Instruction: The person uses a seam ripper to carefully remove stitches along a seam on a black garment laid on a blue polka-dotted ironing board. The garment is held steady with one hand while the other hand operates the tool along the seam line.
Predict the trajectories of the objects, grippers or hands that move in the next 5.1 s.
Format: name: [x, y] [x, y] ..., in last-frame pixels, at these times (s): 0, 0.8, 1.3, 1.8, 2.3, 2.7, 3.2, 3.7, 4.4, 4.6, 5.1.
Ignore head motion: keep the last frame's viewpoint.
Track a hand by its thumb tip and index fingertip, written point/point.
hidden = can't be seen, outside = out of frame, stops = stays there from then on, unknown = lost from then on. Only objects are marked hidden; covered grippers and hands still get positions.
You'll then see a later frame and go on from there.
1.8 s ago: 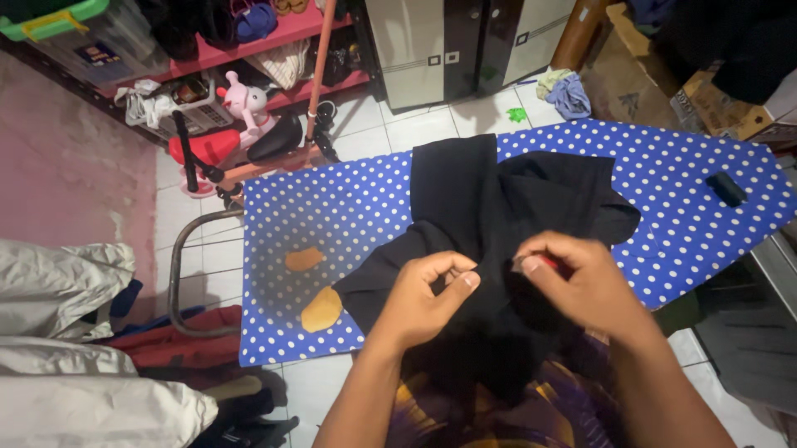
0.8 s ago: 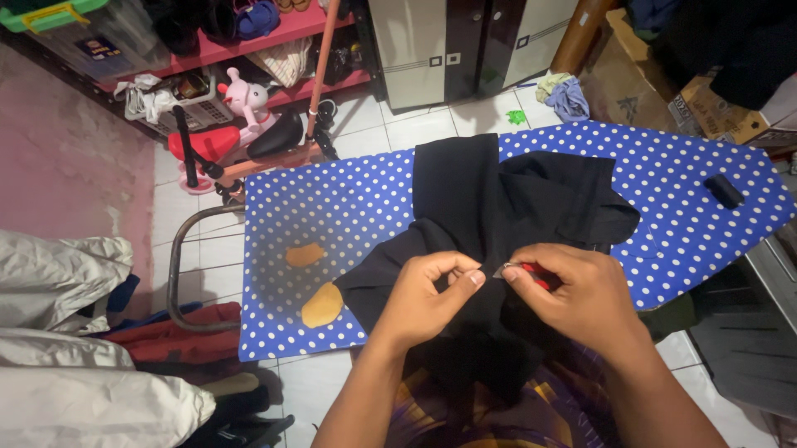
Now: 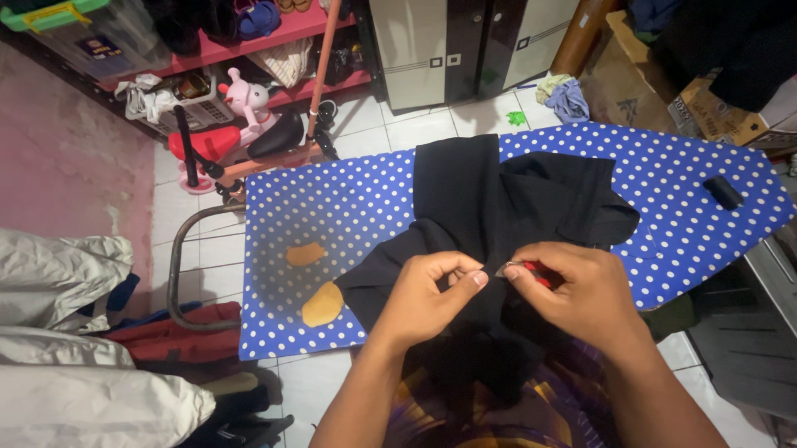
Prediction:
red-handled seam ripper blade: [527, 271] [525, 272] [523, 281] [532, 292] [538, 265] [524, 271] [525, 271] [523, 278] [520, 273] stops
left hand: [484, 276]/[484, 277] [485, 276]/[486, 278] [487, 283]/[490, 283] [495, 294]/[498, 293] [481, 276]/[478, 273] [485, 277]/[482, 278] [487, 276]/[484, 277] [490, 279]/[489, 279] [456, 249]/[458, 248] [464, 263]/[462, 263] [476, 269]/[474, 271]
right hand: [510, 269]/[516, 259] [508, 272]/[515, 262] [507, 285]/[506, 284] [514, 299]/[520, 309] [531, 262]/[526, 264] [510, 269]/[516, 261] [509, 271]/[517, 262] [507, 281]/[508, 273] [526, 329]/[524, 335] [521, 270]/[517, 272] [505, 265]/[507, 258]

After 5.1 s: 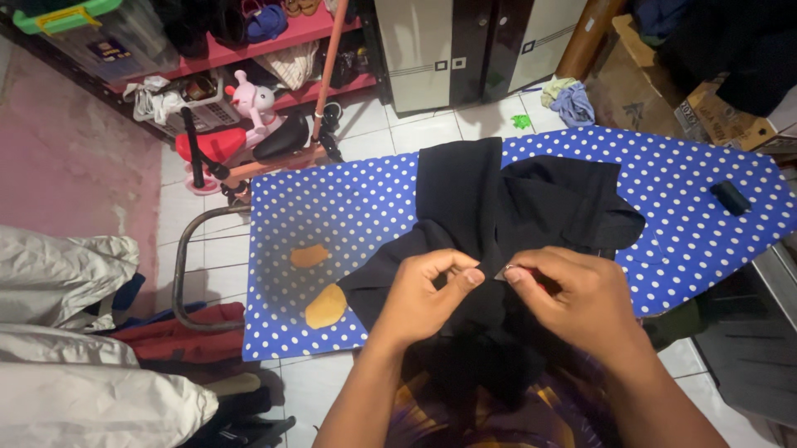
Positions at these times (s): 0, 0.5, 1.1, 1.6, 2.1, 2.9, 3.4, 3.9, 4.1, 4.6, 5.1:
left hand: [481, 273]/[479, 274] [484, 275]/[483, 278] [488, 277]/[485, 279] [488, 280]/[485, 279] [490, 281]/[492, 278] [466, 259]/[463, 263] [474, 267]/[475, 268] [477, 269]/[479, 274] [478, 271]/[480, 276] [481, 272]/[483, 276] [485, 272]/[486, 274]
right hand: [511, 269]/[512, 262] [506, 269]/[510, 263] [508, 270]/[514, 264] [505, 276]/[513, 268] [508, 288]/[504, 289] [530, 276]/[524, 280] [504, 279]/[512, 267] [506, 277]/[514, 264] [506, 276]/[514, 263] [505, 280]/[514, 266] [505, 289]/[507, 277]

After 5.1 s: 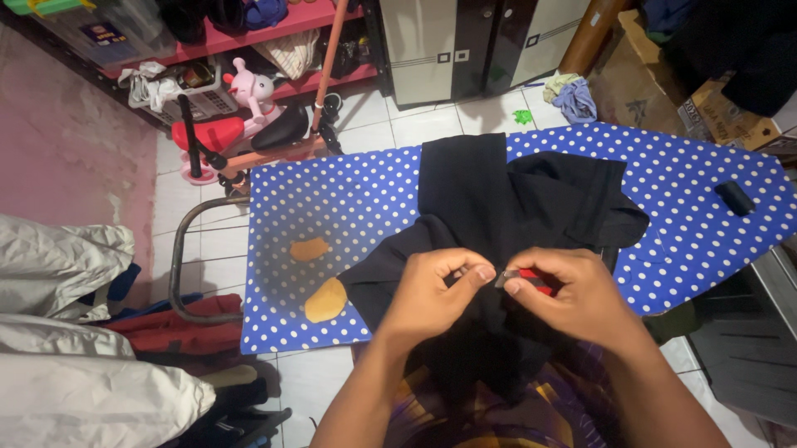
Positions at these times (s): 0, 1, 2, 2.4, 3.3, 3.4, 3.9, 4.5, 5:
left hand: [489, 269]/[491, 271] [476, 259]/[476, 262] [482, 264]/[482, 265] [486, 265]/[486, 264] [478, 258]/[480, 262] [479, 259]/[481, 263] [480, 260]/[480, 263] [489, 264]/[489, 264] [494, 273]/[495, 276]
right hand: [509, 287]/[512, 274] [509, 274]/[518, 256] [508, 274]/[518, 259] [507, 286]/[506, 279] [506, 271]/[516, 255] [507, 271]/[516, 254] [505, 273]/[516, 258] [506, 284]/[504, 282] [513, 291]/[511, 290]

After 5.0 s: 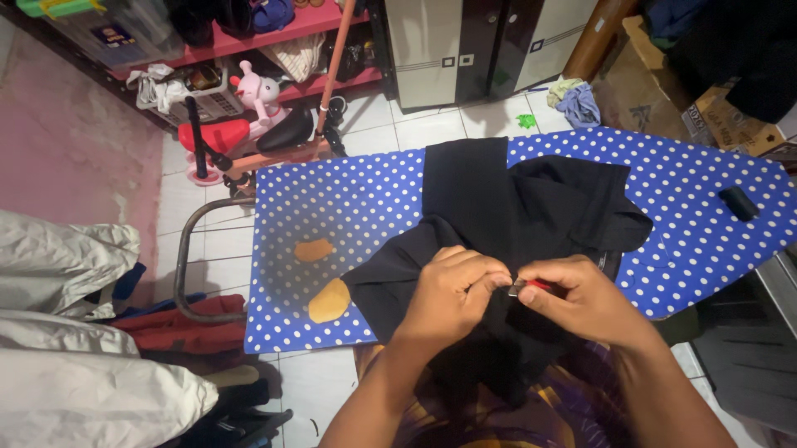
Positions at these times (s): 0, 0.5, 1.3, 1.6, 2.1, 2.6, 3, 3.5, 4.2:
red-handled seam ripper blade: [536, 287] [533, 271] [523, 268] [539, 264] [532, 259] [506, 291] [509, 290] [514, 280] [568, 254]
left hand: [498, 275]/[499, 278] [469, 247]/[465, 256] [484, 275]/[481, 267] [484, 280]/[480, 274] [472, 277]/[475, 271] [474, 286]/[477, 281] [476, 291]/[479, 284] [478, 294]/[479, 286] [475, 284]/[473, 280]
right hand: [517, 293]/[515, 292] [519, 279]/[519, 273] [504, 269]/[502, 262] [538, 248]/[521, 237] [524, 262]/[525, 250] [499, 307]/[507, 282] [499, 301]/[497, 271] [498, 300]/[487, 278] [549, 249]/[551, 221]

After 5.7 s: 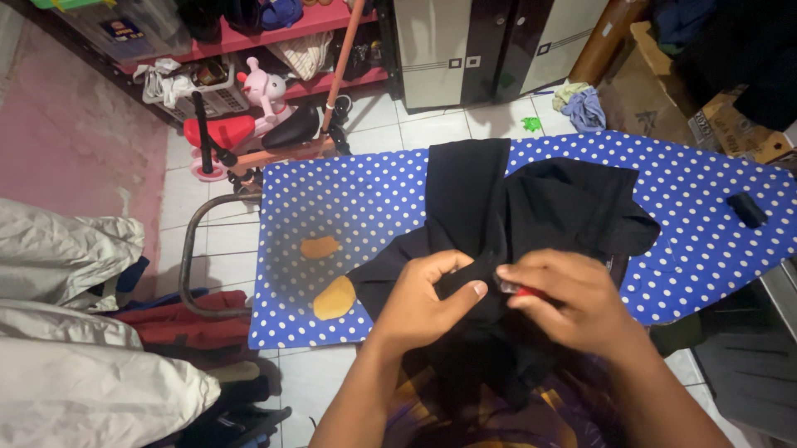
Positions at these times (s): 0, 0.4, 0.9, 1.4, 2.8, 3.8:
left hand: [481, 288]/[477, 287] [477, 289]/[478, 286] [481, 288]/[482, 287] [477, 281]/[479, 277] [475, 282]/[486, 261] [475, 281]/[487, 261]
right hand: [509, 301]/[504, 269] [496, 306]/[494, 265] [498, 295]/[491, 269] [515, 291]/[506, 255] [506, 295]/[496, 253] [509, 294]/[504, 246]

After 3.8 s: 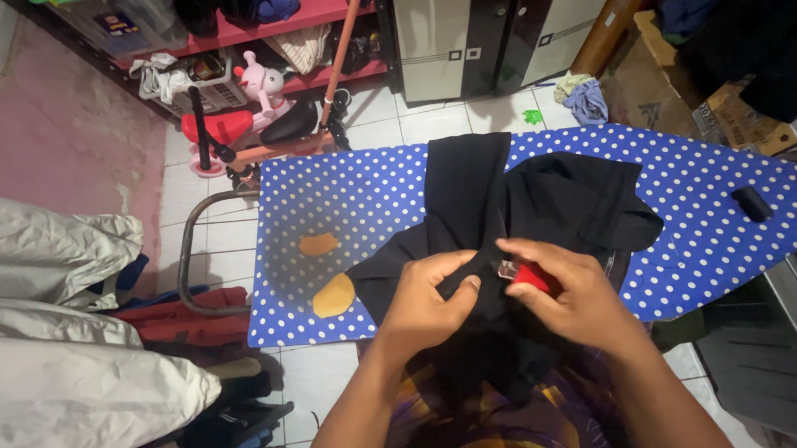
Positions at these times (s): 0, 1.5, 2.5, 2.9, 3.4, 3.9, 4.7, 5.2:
red-handled seam ripper blade: [527, 275] [517, 274] [516, 273] [545, 256] [530, 280] [539, 270] [524, 265] [537, 273]
right hand: [510, 292]/[505, 244] [509, 284]/[499, 253] [506, 281]/[498, 249] [543, 261]/[527, 233] [512, 288]/[501, 253] [521, 277]/[512, 241] [517, 270]/[509, 242] [519, 284]/[511, 248]

